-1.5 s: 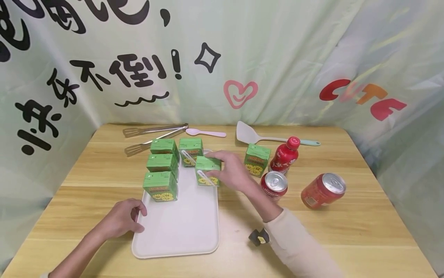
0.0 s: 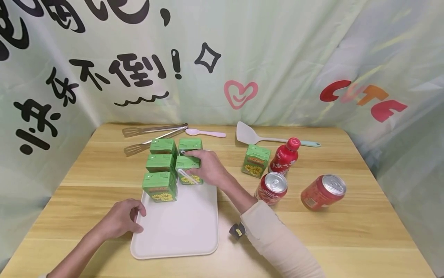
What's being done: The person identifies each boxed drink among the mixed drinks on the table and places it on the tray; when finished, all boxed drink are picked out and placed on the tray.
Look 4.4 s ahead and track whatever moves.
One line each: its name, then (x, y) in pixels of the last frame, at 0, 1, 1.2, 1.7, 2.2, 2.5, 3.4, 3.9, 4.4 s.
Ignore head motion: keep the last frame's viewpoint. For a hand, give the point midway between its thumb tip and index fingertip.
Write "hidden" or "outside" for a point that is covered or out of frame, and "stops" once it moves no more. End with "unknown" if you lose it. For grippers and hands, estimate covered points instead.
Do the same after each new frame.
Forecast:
green drink carton: (256, 161) (256, 161) (256, 161) (256, 162) (255, 163) (255, 163) (247, 164) (231, 172) (210, 182)
right hand: (189, 164) (231, 154) (242, 152) (255, 152) (255, 154) (256, 155) (244, 157) (227, 167) (207, 178)

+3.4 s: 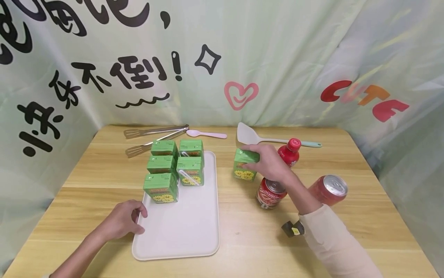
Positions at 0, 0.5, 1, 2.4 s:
green drink carton: (246, 165) (230, 173) (209, 183) hidden
right hand: (244, 158) (227, 168) (207, 179) unknown

